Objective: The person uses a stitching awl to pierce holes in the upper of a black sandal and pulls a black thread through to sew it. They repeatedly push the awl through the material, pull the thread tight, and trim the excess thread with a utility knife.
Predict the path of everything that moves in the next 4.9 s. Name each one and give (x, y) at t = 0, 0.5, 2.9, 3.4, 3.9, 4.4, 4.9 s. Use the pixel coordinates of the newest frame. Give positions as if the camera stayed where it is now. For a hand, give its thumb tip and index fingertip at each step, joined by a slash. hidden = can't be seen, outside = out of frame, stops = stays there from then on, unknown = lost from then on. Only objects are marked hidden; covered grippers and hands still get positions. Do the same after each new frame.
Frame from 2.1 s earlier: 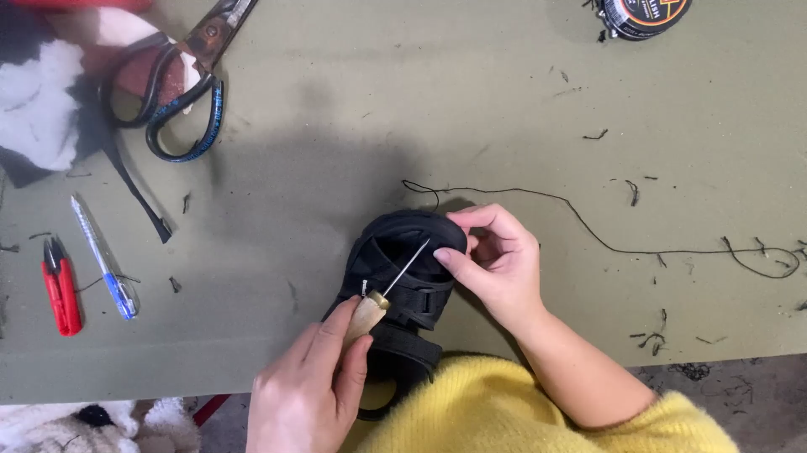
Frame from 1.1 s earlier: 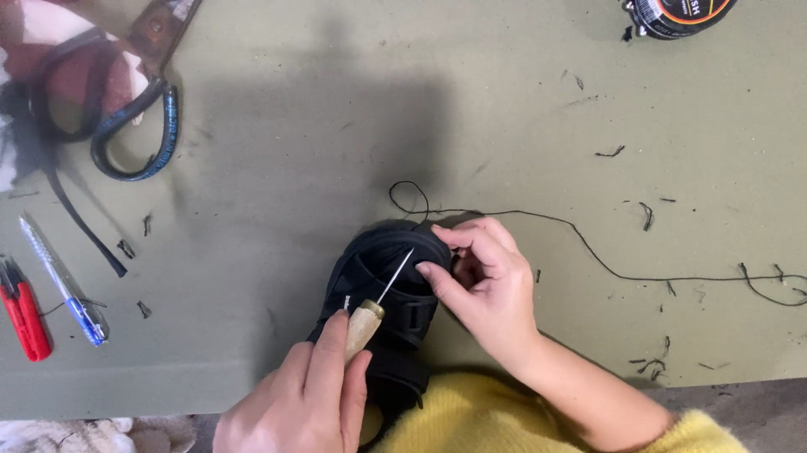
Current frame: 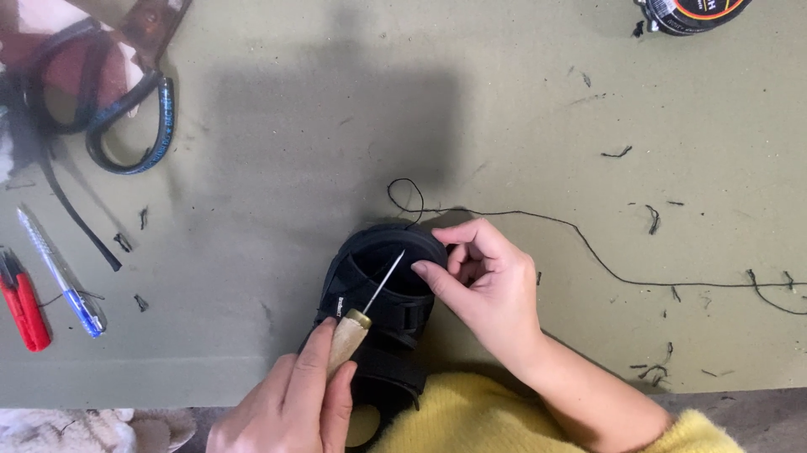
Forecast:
black sandal: (375, 330) (377, 328) (374, 263) (368, 285) (363, 300) (365, 304) (368, 310)
wooden-handled stitching awl: (354, 323) (360, 317) (354, 345) (371, 338) (376, 335) (381, 331) (383, 310)
left hand: (350, 361)/(329, 323) (353, 355)/(332, 315) (354, 389)/(337, 342) (368, 369)/(345, 326) unknown
right hand: (420, 265)/(434, 245) (420, 265)/(434, 245) (419, 246)/(432, 225) (419, 259)/(432, 236) (412, 262)/(424, 241) (419, 257)/(429, 243) (423, 260)/(440, 241)

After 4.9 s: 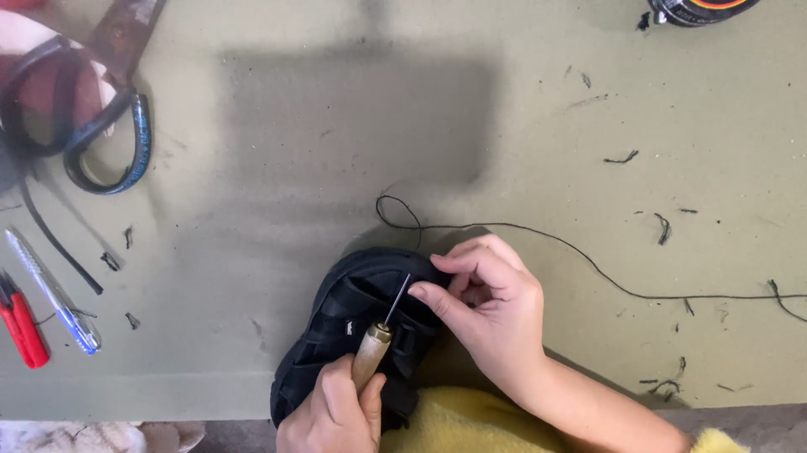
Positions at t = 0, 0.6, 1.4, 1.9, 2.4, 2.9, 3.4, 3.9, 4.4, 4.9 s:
black sandal: (357, 345) (365, 321) (370, 307) (365, 329) (366, 325) (373, 341) (321, 424) (289, 452) (299, 451) (317, 437)
wooden-handled stitching awl: (377, 337) (376, 329) (372, 332) (365, 330) (383, 316) (388, 302) (324, 390) (314, 425) (341, 434) (358, 418)
long black thread: (591, 263) (591, 263) (591, 263) (591, 263) (591, 263) (591, 263) (594, 266) (586, 209) (529, 229) (653, 311)
left hand: (383, 380)/(347, 357) (377, 361)/(353, 355) (367, 359)/(347, 357) (349, 370)/(354, 398) (372, 361)/(355, 377) (378, 352)/(352, 377) outside outside outside outside
right hand: (415, 288)/(433, 268) (422, 274)/(432, 256) (422, 273)/(435, 252) (421, 295)/(417, 256) (426, 291)/(425, 261) (426, 297)/(423, 273) (446, 283)/(443, 254) (780, 371)/(733, 378) (572, 329)/(562, 345) (426, 351)/(400, 340)

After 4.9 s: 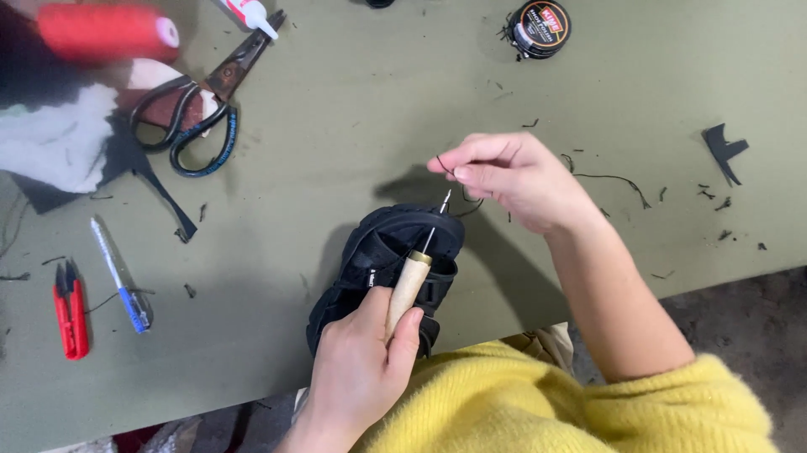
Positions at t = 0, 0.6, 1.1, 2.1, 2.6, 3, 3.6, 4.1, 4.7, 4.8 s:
black sandal: (388, 289) (394, 294) (392, 296) (388, 290) (389, 291) (388, 290) (368, 251) (341, 220) (315, 218) (314, 215)
wooden-handled stitching awl: (417, 264) (424, 270) (422, 274) (415, 269) (416, 269) (416, 269) (394, 240) (351, 213) (331, 209) (329, 208)
long black thread: (580, 175) (594, 176) (457, 119) (538, 165) (558, 168) (556, 167) (547, 167) (539, 174) (518, 172) (518, 172)
left hand: (412, 318)/(390, 332) (420, 322)/(398, 334) (418, 327)/(398, 337) (412, 319)/(398, 321) (413, 320)/(397, 326) (416, 321)/(400, 316) (396, 289)/(374, 283) (335, 264)/(367, 267) (318, 271)/(310, 271) (318, 270)/(306, 263)
right hand: (460, 175)/(445, 165) (493, 164)/(477, 146) (454, 52)/(441, 19) (455, 191)/(461, 187) (464, 197)/(470, 190) (458, 205)/(467, 200) (430, 205)/(421, 164) (377, 169)/(366, 143) (348, 159)/(364, 146) (346, 156)/(360, 146)

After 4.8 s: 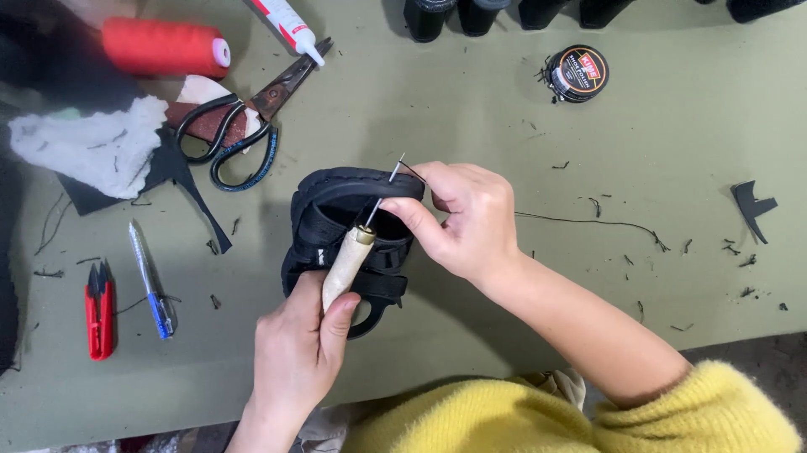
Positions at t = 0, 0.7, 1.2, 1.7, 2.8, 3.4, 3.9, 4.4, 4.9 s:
black sandal: (352, 252) (346, 241) (344, 243) (351, 251) (361, 237) (365, 255) (365, 272) (364, 280) (365, 279)
wooden-handled stitching awl: (361, 239) (356, 240) (351, 245) (366, 255) (362, 272) (346, 297) (340, 307) (337, 313) (339, 321)
long black thread: (549, 218) (536, 209) (532, 210) (549, 217) (547, 217) (543, 231) (538, 242) stops
left hand: (347, 302)/(333, 290) (341, 293)/(339, 300) (313, 293)/(349, 326) (361, 313)/(332, 306) (358, 327)/(343, 329) (339, 358)/(332, 373) (330, 362)/(313, 399) (316, 363)/(321, 387) (316, 367)/(327, 393)
right hand: (389, 198)/(402, 186) (384, 183)/(400, 181) (381, 183)/(394, 184) (398, 195)/(411, 194) (413, 182)/(424, 179) (410, 205)/(434, 189) (411, 226)/(433, 207) (405, 238)/(426, 219) (409, 237)/(430, 218)

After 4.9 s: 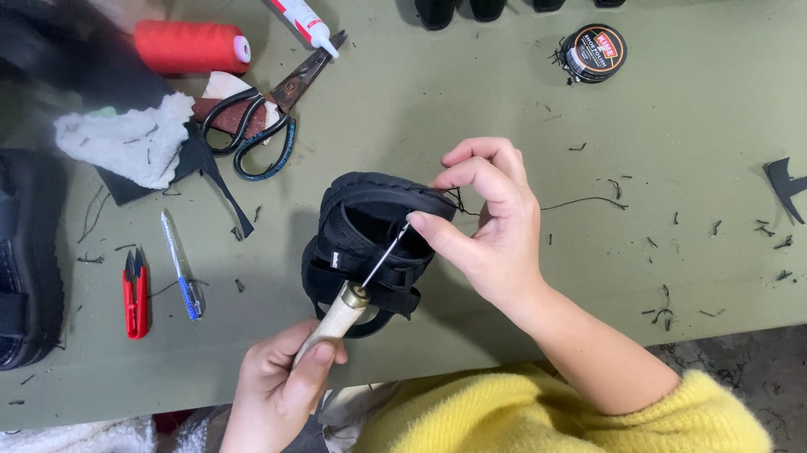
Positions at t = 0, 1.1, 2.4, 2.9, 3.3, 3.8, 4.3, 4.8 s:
black sandal: (373, 253) (436, 228) (441, 206) stops
wooden-handled stitching awl: (352, 299) (419, 155) (438, 137) stops
long black thread: (545, 209) (519, 237) (525, 214) (524, 222) (536, 221) (530, 215) (532, 215) (555, 194)
left hand: (330, 342)/(341, 369) (427, 199)/(408, 200) (437, 173)/(421, 185) stops
right hand: (415, 211)/(435, 192) (515, 192)/(524, 208) (520, 204)/(522, 198) (529, 202)/(549, 212) (555, 202)/(564, 213) (546, 188)/(562, 203) (551, 184)/(567, 197) (585, 163)/(580, 163)

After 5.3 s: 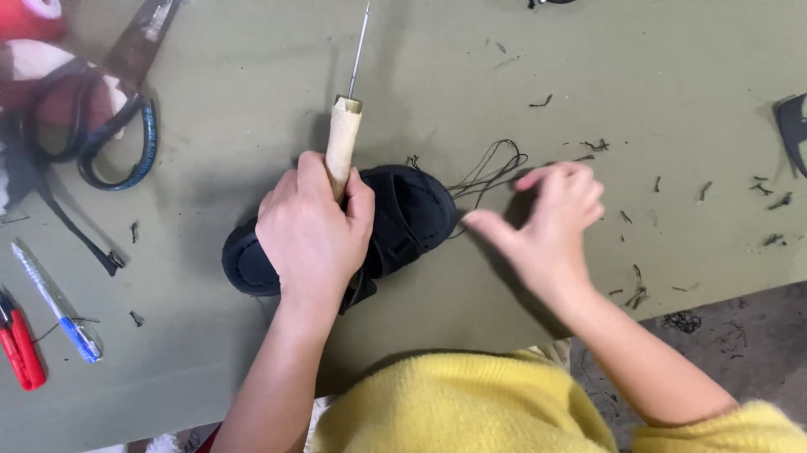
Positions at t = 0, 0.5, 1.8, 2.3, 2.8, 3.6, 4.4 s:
black sandal: (343, 235) (336, 241) (338, 237) (341, 238) (348, 239) (357, 252) (356, 268)
wooden-handled stitching awl: (347, 109) (351, 106) (349, 108) (342, 109) (327, 113) (226, 151) (226, 151)
long black thread: (504, 176) (547, 221) (601, 208) (607, 201) (613, 196) stops
left hand: (347, 172)/(323, 196) (352, 180)/(328, 184) (344, 171)/(322, 195) (342, 171)/(318, 198) (326, 175)/(304, 157) (445, 235)/(438, 206) (433, 250)/(445, 253)
right hand: (470, 210)/(523, 190) (691, 170)/(696, 170) (732, 207)/(733, 236) unknown

